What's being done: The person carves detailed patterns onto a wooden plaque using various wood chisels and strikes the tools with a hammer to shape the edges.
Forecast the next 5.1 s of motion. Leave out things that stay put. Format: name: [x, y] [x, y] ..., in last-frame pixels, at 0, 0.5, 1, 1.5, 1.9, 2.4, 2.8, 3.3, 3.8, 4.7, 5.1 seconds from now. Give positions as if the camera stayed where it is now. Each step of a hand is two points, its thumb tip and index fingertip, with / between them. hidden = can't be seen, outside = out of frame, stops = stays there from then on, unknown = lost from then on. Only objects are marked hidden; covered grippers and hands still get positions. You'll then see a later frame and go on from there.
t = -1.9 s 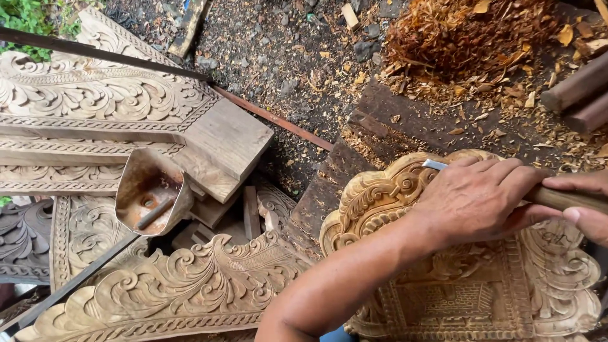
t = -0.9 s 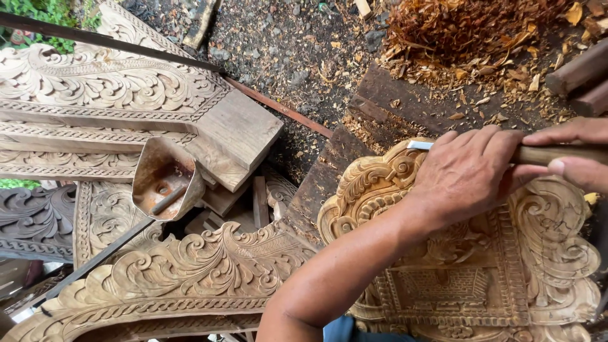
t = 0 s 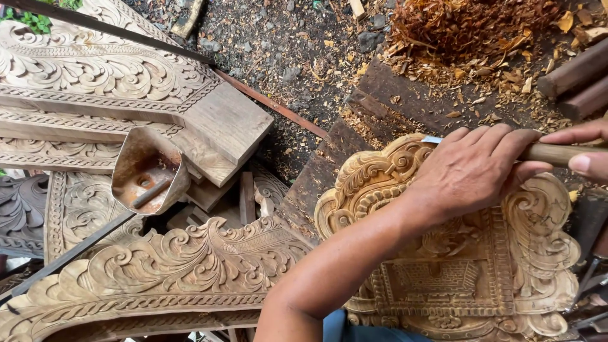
chisel with grey-brown wooden handle: [532, 152] [533, 144] [537, 157] [530, 145] [519, 141] [520, 137] [524, 140] [500, 135] [523, 156] [553, 239] [452, 341]
left hand: [542, 171]/[525, 133] [540, 159]/[525, 123] [524, 160]/[527, 133] [522, 155]/[516, 119] [507, 149]/[509, 117] [507, 143]/[507, 113] [512, 147]/[517, 115] [496, 144]/[500, 111] [536, 174]/[527, 130] [551, 266]/[536, 243] outside
right hand: [574, 165]/[549, 144] [579, 152]/[554, 135] [574, 172]/[551, 137] [556, 152]/[539, 133] [548, 140]/[547, 144] [545, 146]/[529, 132] [546, 149]/[529, 131] [534, 144]/[504, 129] [550, 165]/[533, 145] [582, 243]/[586, 215] outside/[505, 341]

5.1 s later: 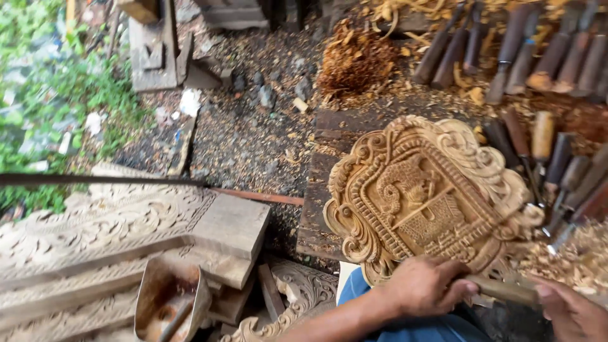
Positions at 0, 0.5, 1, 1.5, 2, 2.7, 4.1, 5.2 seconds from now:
chisel with grey-brown wooden handle: [477, 284] [482, 321] [478, 319] [480, 313] [486, 317] [432, 283] [354, 239] [407, 207]
left hand: [475, 289]/[464, 277] [472, 316]/[463, 300] [462, 314]/[455, 297] [464, 312]/[457, 299] [468, 319]/[454, 304] [405, 274]/[397, 272] [342, 247]/[344, 246] [403, 224]/[406, 218]
right hand: [543, 287]/[535, 279] [524, 330]/[529, 313] [507, 339]/[511, 329] outside/[500, 332] outside/[486, 340] [525, 315]/[531, 297] [496, 292]/[495, 281] [477, 273]/[474, 251]

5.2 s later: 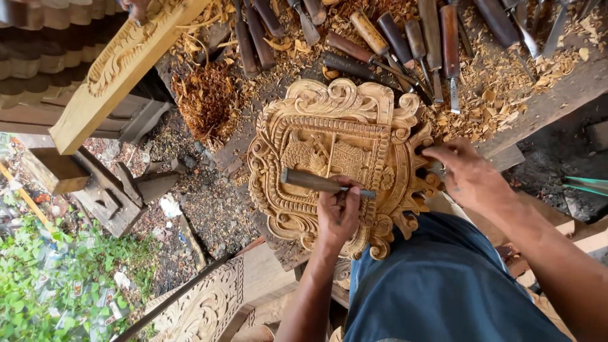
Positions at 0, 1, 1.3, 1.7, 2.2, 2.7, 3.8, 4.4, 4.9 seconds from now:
chisel with grey-brown wooden handle: [328, 185] [405, 107] [491, 63] [487, 41] stops
chisel with yellow wooden handle: [385, 52] [385, 52] [385, 52] [385, 52] [389, 21] [415, 119] [420, 129] hidden hidden
metal claw hammer: hidden hidden hidden hidden hidden [569, 164] [506, 117] [436, 92] [430, 106]
left hand: [353, 189]/[351, 183] [426, 139]/[416, 135] [480, 122]/[464, 115] [377, 59]/[369, 61] [411, 23]/[389, 21] [402, 110]/[429, 121] [420, 127]/[437, 131] [411, 129]/[429, 131] [418, 133]/[424, 147]
right hand: [452, 173]/[434, 157] [509, 123]/[509, 114] [479, 72]/[506, 20] [494, 65]/[506, 39] [526, 114]/[535, 105] [535, 139]/[542, 141] [507, 149]/[494, 113] [493, 120]/[435, 98] [487, 130]/[429, 110]

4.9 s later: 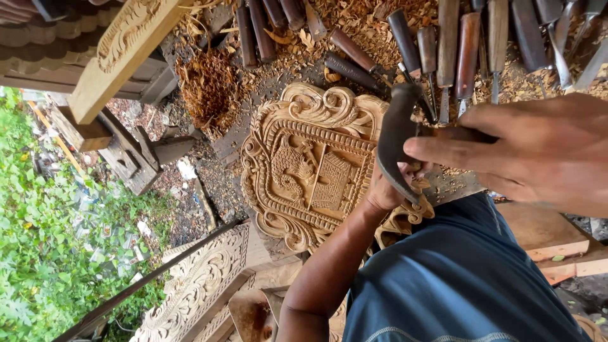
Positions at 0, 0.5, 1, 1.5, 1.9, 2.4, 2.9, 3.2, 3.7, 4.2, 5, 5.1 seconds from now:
metal claw hammer: [418, 140] [418, 148] [417, 146] [423, 144] [419, 145] [436, 130] [425, 135] [425, 139] [428, 149] [445, 136] [441, 143] [440, 143]
left hand: [409, 158]/[418, 168] [408, 170]/[418, 149] [415, 172]/[415, 130] [408, 163]/[415, 144] [411, 171]/[416, 161] [400, 155]/[415, 133] [418, 160]/[425, 167] [423, 164]/[427, 167] [422, 170]/[425, 144] [427, 170]/[427, 148] [373, 149]/[414, 129] [380, 150]/[416, 132]
right hand: [478, 173]/[413, 148] [475, 182]/[411, 161] [472, 189]/[407, 167] [486, 188]/[423, 166] [483, 185]/[418, 166] [494, 179]/[438, 147] [490, 177]/[424, 149] [490, 179]/[426, 152] [496, 189]/[431, 168] [511, 184]/[450, 159] [498, 189]/[436, 159] [498, 189]/[438, 159]

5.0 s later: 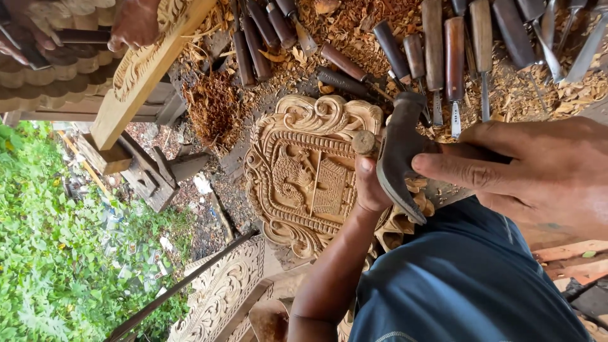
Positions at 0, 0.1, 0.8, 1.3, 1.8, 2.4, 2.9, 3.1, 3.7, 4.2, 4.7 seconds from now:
chisel with yellow wooden handle: [367, 155] [370, 154] hidden hidden hidden hidden hidden hidden hidden [390, 132] hidden
metal claw hammer: [420, 150] [419, 150] [415, 139] [400, 136] [400, 157] [411, 137] [409, 155] [409, 155] [412, 161] [425, 145] [410, 154]
left hand: [364, 158]/[405, 136] [369, 159]/[407, 138] [421, 164]/[415, 140] [404, 159]/[404, 132] [404, 168]/[401, 132] [409, 164]/[409, 147] [411, 174]/[417, 151] [402, 183]/[399, 133] [409, 191]/[415, 168] [400, 160]/[419, 153] [404, 183]/[413, 150]
right hand: [481, 191]/[413, 166] [481, 191]/[414, 166] [482, 188]/[416, 164] [477, 183]/[400, 160] [466, 194]/[399, 176] [474, 175]/[403, 158] [478, 191]/[407, 172] [473, 198]/[405, 175] [474, 200]/[411, 177] [485, 184]/[427, 164] [477, 187]/[405, 171]

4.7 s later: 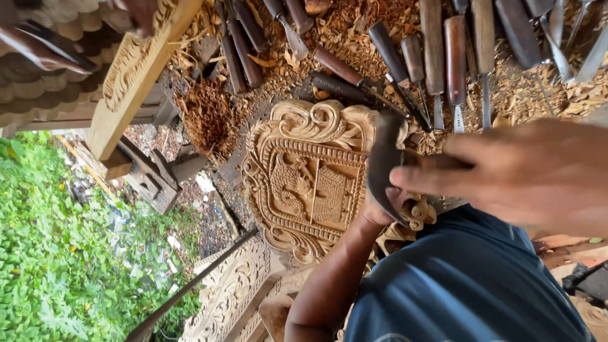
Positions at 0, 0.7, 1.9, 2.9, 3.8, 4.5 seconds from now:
chisel with yellow wooden handle: hidden hidden [380, 71] [416, 99] stops
chisel with reddish-brown wooden handle: [358, 81] [358, 81] [358, 81] [367, 88] [440, 166] [417, 166]
metal claw hammer: [404, 161] [402, 159] [598, 131] [586, 143] [574, 144] [453, 180]
left hand: [400, 188]/[408, 153] [401, 176]/[400, 161] [391, 70]/[350, 48] [380, 94]/[362, 91] [427, 158]/[450, 174] [419, 181]/[436, 176]
right hand: [473, 191]/[399, 180] [476, 197]/[413, 184] [583, 178]/[589, 142] [577, 178]/[581, 143] [548, 190]/[531, 155] [515, 227]/[463, 200]

